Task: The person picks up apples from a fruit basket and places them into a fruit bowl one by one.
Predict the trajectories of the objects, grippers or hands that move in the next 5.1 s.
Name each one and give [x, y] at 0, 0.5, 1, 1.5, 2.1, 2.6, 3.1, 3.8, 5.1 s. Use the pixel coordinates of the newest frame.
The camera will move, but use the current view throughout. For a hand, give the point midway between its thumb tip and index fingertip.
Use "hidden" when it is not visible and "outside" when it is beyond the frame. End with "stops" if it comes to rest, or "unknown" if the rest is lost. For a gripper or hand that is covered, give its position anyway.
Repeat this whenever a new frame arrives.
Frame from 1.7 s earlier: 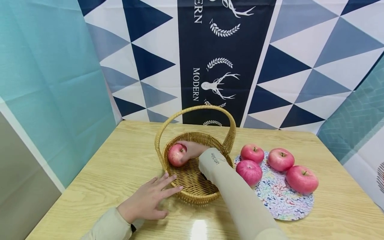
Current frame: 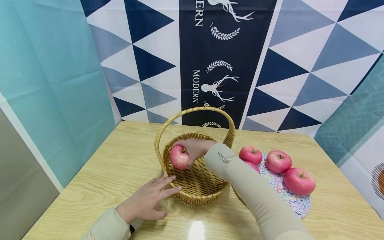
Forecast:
red apple: [179, 157] [183, 159] [196, 159] [212, 158] [227, 158] [245, 163] [278, 175] [283, 180] [277, 193]
right hand: [187, 158] [190, 159] [203, 159] [219, 159] [233, 158] [248, 165] [280, 178] [288, 183] [280, 194]

